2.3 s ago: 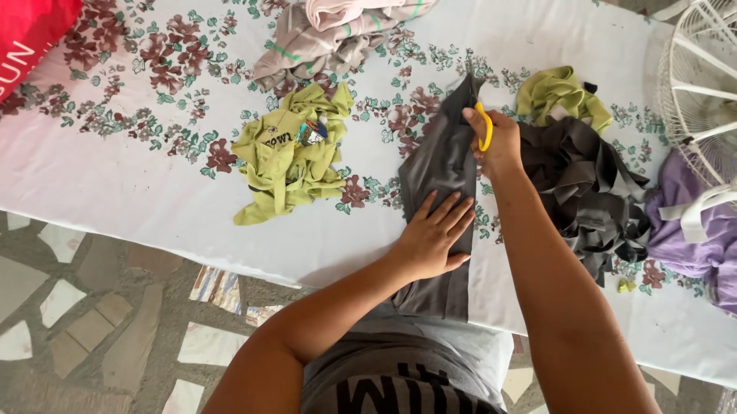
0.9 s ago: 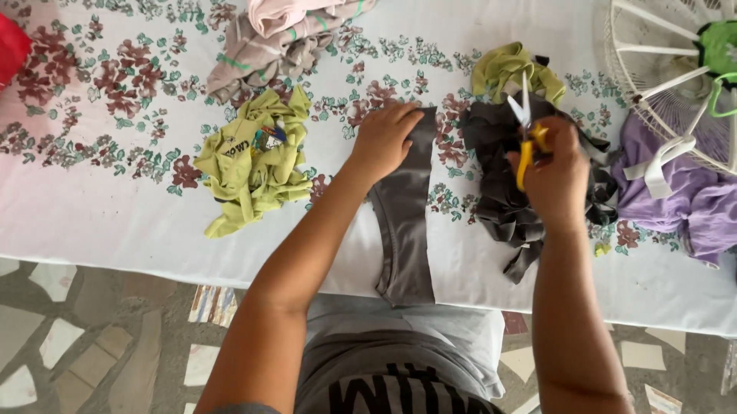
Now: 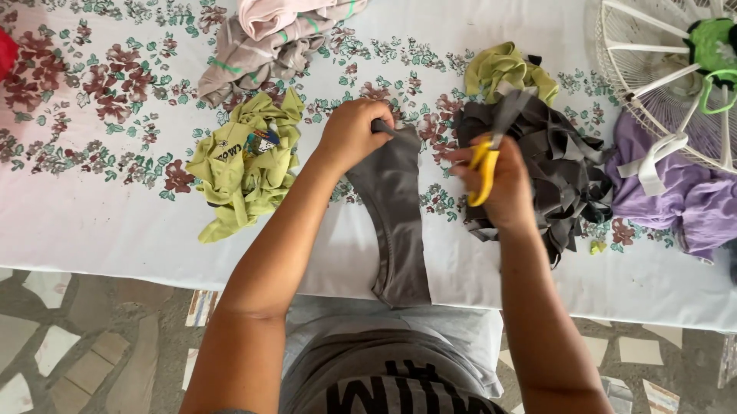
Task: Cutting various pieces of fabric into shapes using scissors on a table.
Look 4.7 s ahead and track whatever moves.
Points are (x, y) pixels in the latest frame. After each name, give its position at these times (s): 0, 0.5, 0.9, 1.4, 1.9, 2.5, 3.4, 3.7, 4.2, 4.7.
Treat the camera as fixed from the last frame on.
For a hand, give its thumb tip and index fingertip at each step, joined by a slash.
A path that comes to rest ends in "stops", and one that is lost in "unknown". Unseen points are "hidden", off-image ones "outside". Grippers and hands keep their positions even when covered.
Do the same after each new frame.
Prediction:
yellow-handled scissors: (489, 155) (455, 161) (439, 168) (417, 238) (446, 196) (458, 204) (447, 236) (449, 252) (448, 275) (438, 260)
dark grey fabric piece with neckline: (396, 207) (396, 215) (398, 217) (337, 185) (381, 146) (377, 142) (381, 109) (382, 118) stops
left hand: (386, 139)/(388, 128) (369, 159)/(374, 158) (398, 146)/(382, 172) (268, 100)/(326, 120) (367, 9)/(351, 5) (398, 209)/(405, 156) (422, 232)/(423, 211) (418, 231)/(416, 228) (413, 223)/(414, 217) (413, 227)/(415, 228)
right hand: (451, 172)/(476, 142) (427, 184)/(439, 150) (414, 201)/(426, 160) (404, 271)/(402, 234) (416, 219)/(430, 200) (441, 215)/(454, 194) (454, 246)/(450, 237) (459, 262)/(449, 256) (459, 285)/(446, 281) (443, 270)/(437, 262)

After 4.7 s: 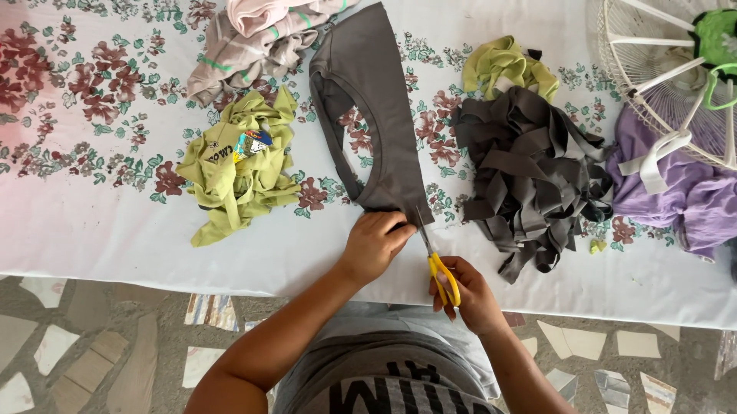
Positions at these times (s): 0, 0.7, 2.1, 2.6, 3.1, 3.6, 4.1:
yellow-handled scissors: (436, 262) (436, 268) (433, 254) (431, 245) (436, 244) (433, 236) (434, 227)
left hand: (410, 229)/(412, 230) (413, 219)/(418, 216) (409, 232)/(431, 218) (407, 235)/(431, 216) (410, 277)/(421, 244) (424, 286)/(427, 241) (427, 289)/(432, 239)
right hand: (441, 273)/(435, 264) (435, 280)/(438, 268) (426, 264)/(430, 256) (421, 253)/(428, 246) (430, 252)/(436, 243) (427, 246)/(436, 237) (428, 236)/(440, 230)

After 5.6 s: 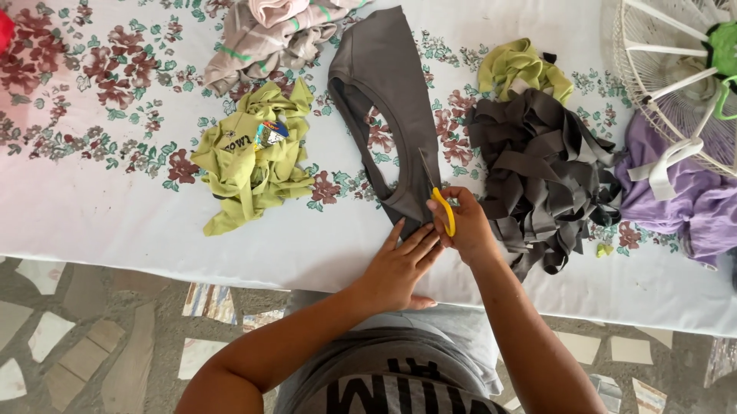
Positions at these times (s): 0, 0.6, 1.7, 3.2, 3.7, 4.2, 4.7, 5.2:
yellow-handled scissors: (438, 195) (443, 192) (438, 179) (441, 174) (444, 184) (444, 186) (450, 185) (442, 177)
dark grey fabric piece with neckline: (397, 121) (398, 123) (400, 132) (404, 144) (404, 156) (407, 161) stops
left hand: (432, 303)/(443, 243) (436, 272)/(442, 224) (437, 290)/(445, 227) (438, 255)/(445, 206) (437, 272)/(448, 222) (436, 279)/(450, 232) (444, 261)/(449, 217) (441, 253)/(446, 207)
right hand: (432, 200)/(442, 193) (438, 198)/(451, 191) (431, 184)/(446, 182) (434, 181)/(448, 176) (437, 189)/(451, 184) (438, 191)/(452, 186) (444, 190)/(456, 185) (435, 183)/(450, 179)

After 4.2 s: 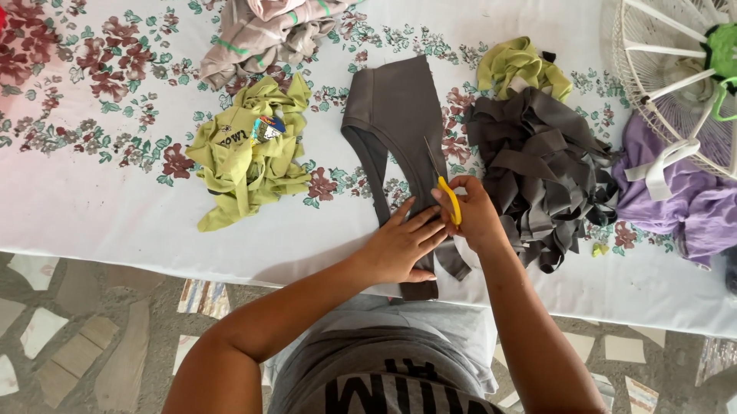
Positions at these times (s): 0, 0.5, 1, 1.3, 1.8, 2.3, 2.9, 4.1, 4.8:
yellow-handled scissors: (443, 184) (449, 183) (441, 175) (442, 171) (441, 163) (440, 154) (441, 151) (438, 132) (436, 102)
dark grey fabric piece with neckline: (407, 159) (408, 163) (407, 164) (408, 166) (410, 170) (411, 171) (413, 174) (407, 171) (406, 172)
left hand: (434, 277)/(448, 230) (442, 260)/(447, 215) (440, 251)/(445, 205) (440, 255)/(447, 210) (437, 260)/(449, 213) (437, 266)/(450, 217) (438, 276)/(453, 227) (439, 259)/(454, 216) (438, 259)/(453, 216)
right hand: (437, 189)/(451, 184) (443, 188)/(455, 183) (434, 181)/(449, 177) (435, 176)/(451, 172) (433, 168)/(450, 164) (431, 158)/(442, 157) (433, 156)/(438, 157) (427, 134)/(435, 136) (428, 94)/(433, 108)

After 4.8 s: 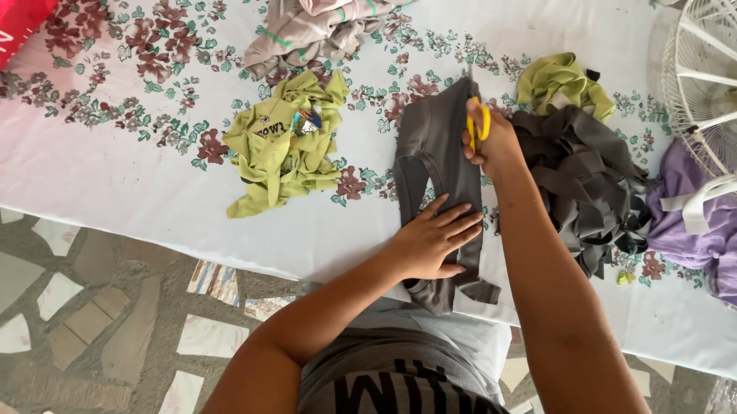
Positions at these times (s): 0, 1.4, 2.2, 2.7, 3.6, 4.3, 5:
yellow-handled scissors: (476, 112) (690, 160) (540, 172) (657, 147) (502, 197) (492, 213) (568, 188)
dark grey fabric piece with neckline: (438, 178) (426, 190) (438, 171) (484, 187) (441, 218) (427, 95) (408, 70)
dark grey fabric strip: (472, 253) (593, 170) hidden hidden hidden hidden hidden
left hand: (461, 269)/(482, 228) (438, 218)/(437, 202) (432, 211)/(430, 195) (408, 206)/(408, 212) (391, 246)/(413, 185) (401, 108)/(416, 85) (436, 235)/(451, 208)
right hand: (470, 103)/(471, 117) (631, 153)/(701, 146) (499, 190)/(524, 164) (609, 149)/(641, 142) (485, 201)/(503, 173) (496, 239)/(508, 211) (559, 214)/(584, 189)

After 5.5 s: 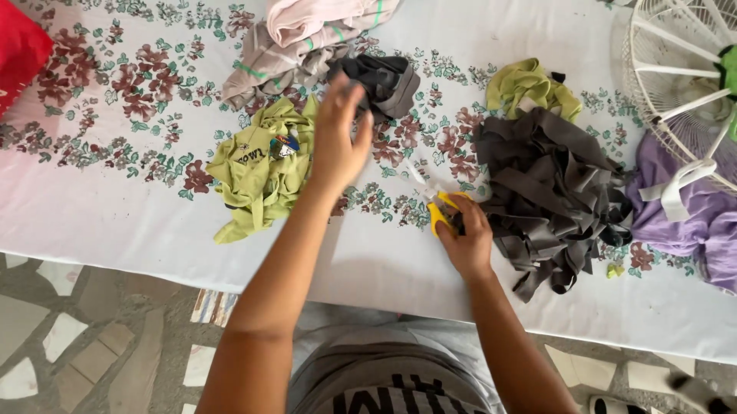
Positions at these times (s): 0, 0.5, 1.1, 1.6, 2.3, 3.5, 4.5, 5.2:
yellow-handled scissors: (436, 201) (479, 200) (491, 200) (522, 208) (545, 199) (560, 264) (563, 196) (514, 201)
dark grey fabric strip: hidden hidden hidden hidden hidden hidden (440, 288) (434, 268)
pale pink fabric: (311, 18) (368, 54) (421, 218) (421, 218) (408, 246) (405, 254) (489, 182) (529, 132)
beige fabric with green stripes: (286, 62) (286, 62) (286, 62) (286, 62) (286, 62) (286, 62) (315, 40) (427, 92)
left hand: (370, 112)/(365, 90) (413, 136)/(415, 113) (432, 241)/(433, 216) (372, 229)/(369, 205) (356, 232)/(342, 199) (355, 251)/(363, 255) (325, 73)/(304, 24) (362, 136)/(377, 89)
right hand: (438, 220)/(452, 195) (465, 216)/(489, 194) (464, 217)/(488, 192) (471, 220)/(502, 198) (524, 216)/(551, 188) (527, 277)/(539, 238) (545, 193)/(543, 158) (478, 205)/(506, 183)

